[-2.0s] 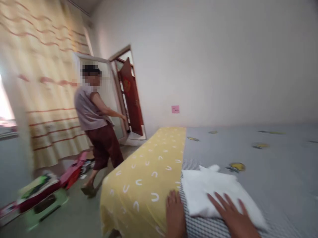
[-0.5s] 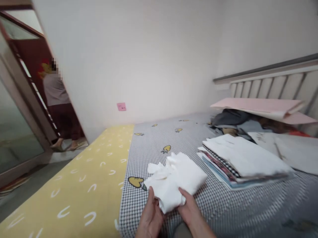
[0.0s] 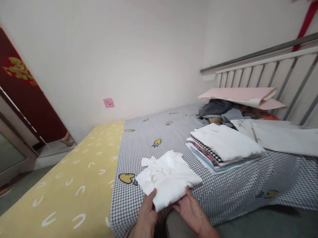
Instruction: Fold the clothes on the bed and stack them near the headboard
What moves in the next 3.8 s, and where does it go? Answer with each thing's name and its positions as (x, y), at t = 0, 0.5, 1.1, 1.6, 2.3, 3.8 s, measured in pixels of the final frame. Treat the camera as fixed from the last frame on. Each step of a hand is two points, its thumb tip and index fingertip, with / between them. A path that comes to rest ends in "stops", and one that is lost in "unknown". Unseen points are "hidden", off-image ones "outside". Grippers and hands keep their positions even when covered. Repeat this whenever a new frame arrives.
white garment: (168, 178) (166, 162) (220, 123) (226, 135) (219, 141) (219, 141)
left hand: (157, 188)/(152, 184) (160, 167)/(154, 161) (209, 127)/(202, 125) (216, 140)/(208, 136) (173, 171)/(172, 172) (136, 195)/(134, 184)
right hand: (188, 183)/(177, 180) (180, 157)/(179, 153) (229, 121)/(229, 120) (246, 136)/(267, 132) (234, 137)/(240, 126) (170, 180)/(172, 169)

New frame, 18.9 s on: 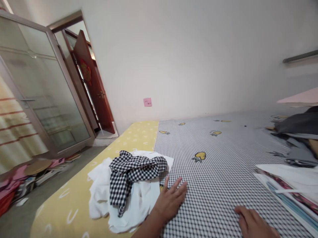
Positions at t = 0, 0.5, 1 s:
white sleeved shirt: (139, 198) (132, 199) (127, 199)

